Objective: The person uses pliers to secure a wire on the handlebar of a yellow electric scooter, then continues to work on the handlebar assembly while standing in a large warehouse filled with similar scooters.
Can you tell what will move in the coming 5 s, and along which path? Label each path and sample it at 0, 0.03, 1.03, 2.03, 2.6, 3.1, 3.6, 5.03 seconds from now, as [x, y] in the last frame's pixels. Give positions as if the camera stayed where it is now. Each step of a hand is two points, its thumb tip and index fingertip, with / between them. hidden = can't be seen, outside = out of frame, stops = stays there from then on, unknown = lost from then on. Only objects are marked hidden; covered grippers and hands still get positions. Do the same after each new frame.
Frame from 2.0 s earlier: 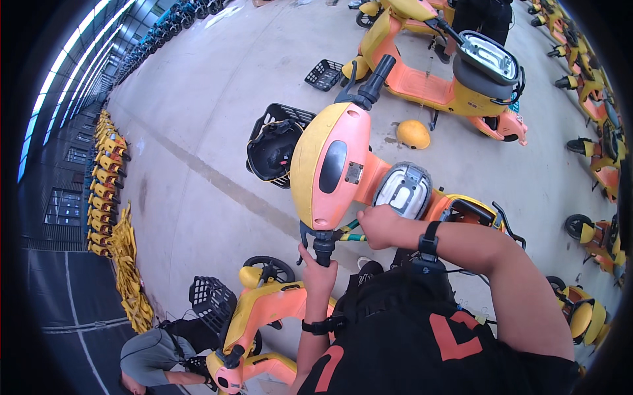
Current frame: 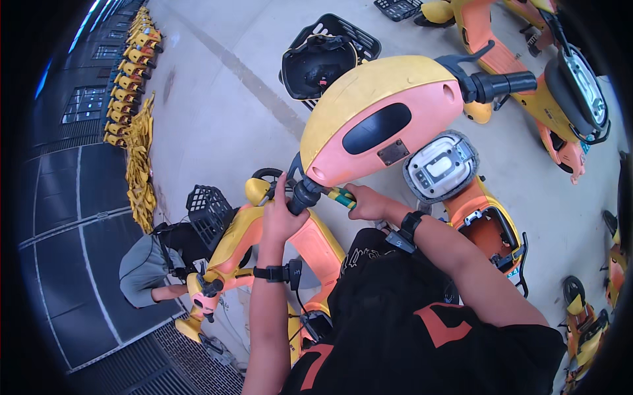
green and yellow pliers: [341, 197] [339, 196] [351, 186] [335, 179] [344, 183] [351, 185] [349, 190] [365, 198]
yellow and pink electric scooter: [391, 153] [391, 153] [369, 189] [411, 160] [401, 144] stops
left hand: [305, 211]/[281, 172] [302, 208]/[279, 169] [305, 188]/[289, 147] [288, 192]/[265, 162] [336, 167]/[330, 156] [340, 161]/[344, 159] [340, 161]/[339, 160] [332, 205]/[307, 175]
right hand: [352, 214]/[349, 196] [348, 213]/[346, 194] [364, 213]/[379, 199] [355, 202]/[361, 181] [368, 198]/[374, 167] [371, 200]/[366, 166] [364, 218]/[362, 177] [385, 229]/[389, 204]

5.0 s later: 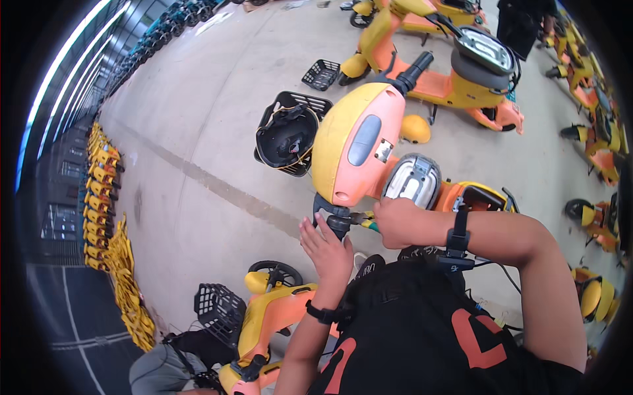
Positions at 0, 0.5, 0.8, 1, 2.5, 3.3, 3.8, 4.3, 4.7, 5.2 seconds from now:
green and yellow pliers: [367, 221] [342, 207] [338, 208] [329, 207] [330, 212] [331, 210] [349, 221] [336, 217] stops
left hand: [342, 240]/[314, 218] [291, 204]/[283, 177] [291, 202]/[284, 171] [290, 197]/[283, 168] [284, 203]/[277, 172] [288, 204]/[283, 183] [324, 247]/[326, 240] [324, 220]/[326, 207] [308, 210]/[312, 200] [326, 217]/[332, 210]
right hand: [394, 236]/[387, 218] [357, 219]/[362, 199] [352, 224]/[359, 204] [338, 229]/[351, 210] [335, 235]/[336, 217] [330, 228]/[334, 208] [351, 235]/[354, 208] [354, 233]/[344, 199] [348, 222]/[330, 196] [357, 238]/[342, 205]

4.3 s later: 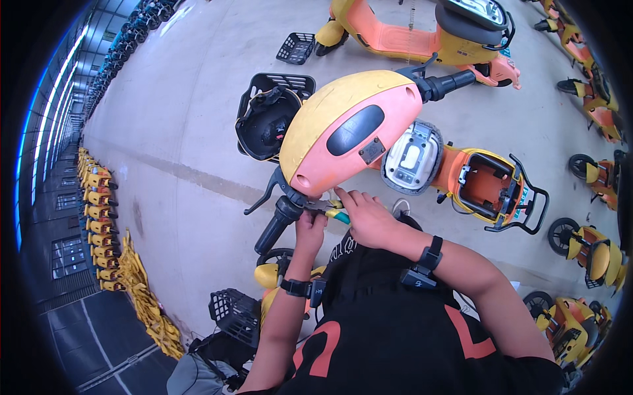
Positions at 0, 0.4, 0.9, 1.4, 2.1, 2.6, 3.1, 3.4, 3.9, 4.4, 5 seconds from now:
green and yellow pliers: [335, 210] [330, 205] [334, 212] [373, 231] [347, 230] [349, 232] [342, 237] [356, 228] [342, 178] [327, 232] [290, 238]
small metal hex key: hidden hidden hidden [309, 207] hidden hidden hidden hidden hidden [310, 193] hidden
left hand: [323, 213]/[323, 198] [305, 203]/[307, 191] [325, 211]/[330, 202] [334, 216]/[335, 205] [344, 214]/[347, 201] [346, 215]/[347, 203] [303, 219]/[274, 187] [308, 224]/[289, 183] [290, 211]/[286, 178] [291, 214]/[286, 180] [325, 235]/[312, 212]
right hand: [357, 225]/[341, 189] [349, 212]/[325, 188] [362, 231]/[339, 198] [388, 258]/[364, 235] [373, 246]/[339, 230] [350, 238]/[339, 245] [349, 252]/[338, 251] [358, 254]/[360, 247] [365, 168]/[338, 153] [341, 256]/[325, 247] [299, 252]/[286, 247]

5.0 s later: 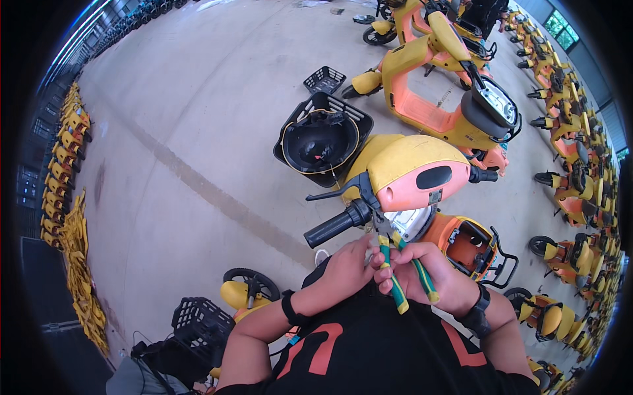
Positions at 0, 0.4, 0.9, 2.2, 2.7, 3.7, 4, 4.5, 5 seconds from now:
green and yellow pliers: [393, 247] [394, 246] [395, 250] [422, 255] [402, 250] [381, 237] [377, 236] [376, 236] [389, 241]
small metal hex key: hidden hidden hidden [373, 217] [373, 218] hidden hidden hidden [359, 219]
left hand: [377, 257]/[368, 235] [376, 222]/[388, 222] [377, 222]/[387, 221] [374, 229]/[386, 228] [373, 229]/[382, 231] [362, 233]/[366, 246] [361, 236]/[370, 243] [361, 235]/[368, 242] [359, 233]/[365, 233]
right hand: [402, 259]/[383, 255] [407, 261]/[384, 256] [410, 263]/[375, 255] [431, 278]/[413, 251] [425, 266]/[386, 252] [397, 247]/[371, 240] [393, 244]/[368, 236] [388, 248]/[365, 241] [406, 258]/[380, 253]

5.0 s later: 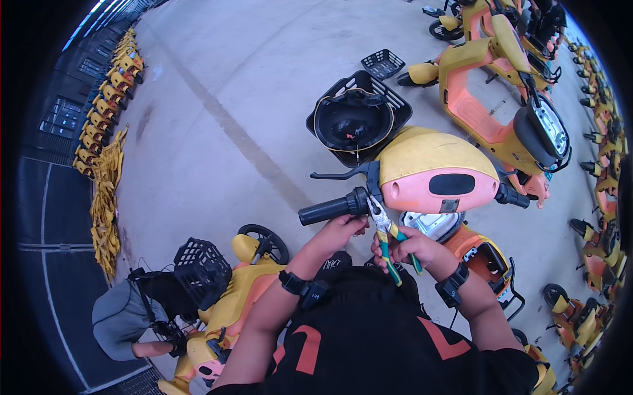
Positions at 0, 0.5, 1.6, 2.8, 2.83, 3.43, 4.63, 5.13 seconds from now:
left hand: [364, 218]/[370, 220] [377, 229]/[384, 224] [380, 213]/[397, 226] [376, 214]/[385, 226] [377, 215]/[382, 227] [375, 215]/[388, 222] [370, 215]/[382, 227] [369, 218]/[383, 214]
right hand: [401, 259]/[376, 245] [406, 265]/[381, 246] [397, 271]/[372, 256] [400, 262]/[373, 246] [400, 261]/[373, 246] [392, 264]/[375, 243] [388, 261]/[355, 253] [382, 262]/[358, 261]

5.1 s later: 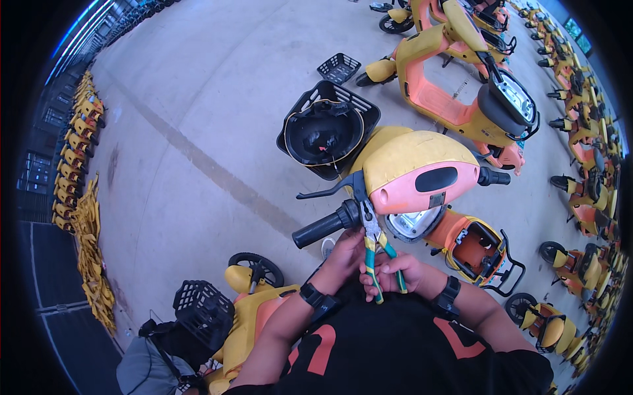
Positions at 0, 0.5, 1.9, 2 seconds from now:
green and yellow pliers: [377, 245] [386, 244] [409, 221] [407, 214]
left hand: [361, 228]/[373, 220] [370, 226]/[373, 223] [327, 206]/[334, 207] [326, 207]/[333, 207]
right hand: [385, 268]/[361, 272] [387, 256]/[378, 269] [419, 261]/[399, 223] [417, 258]/[396, 218]

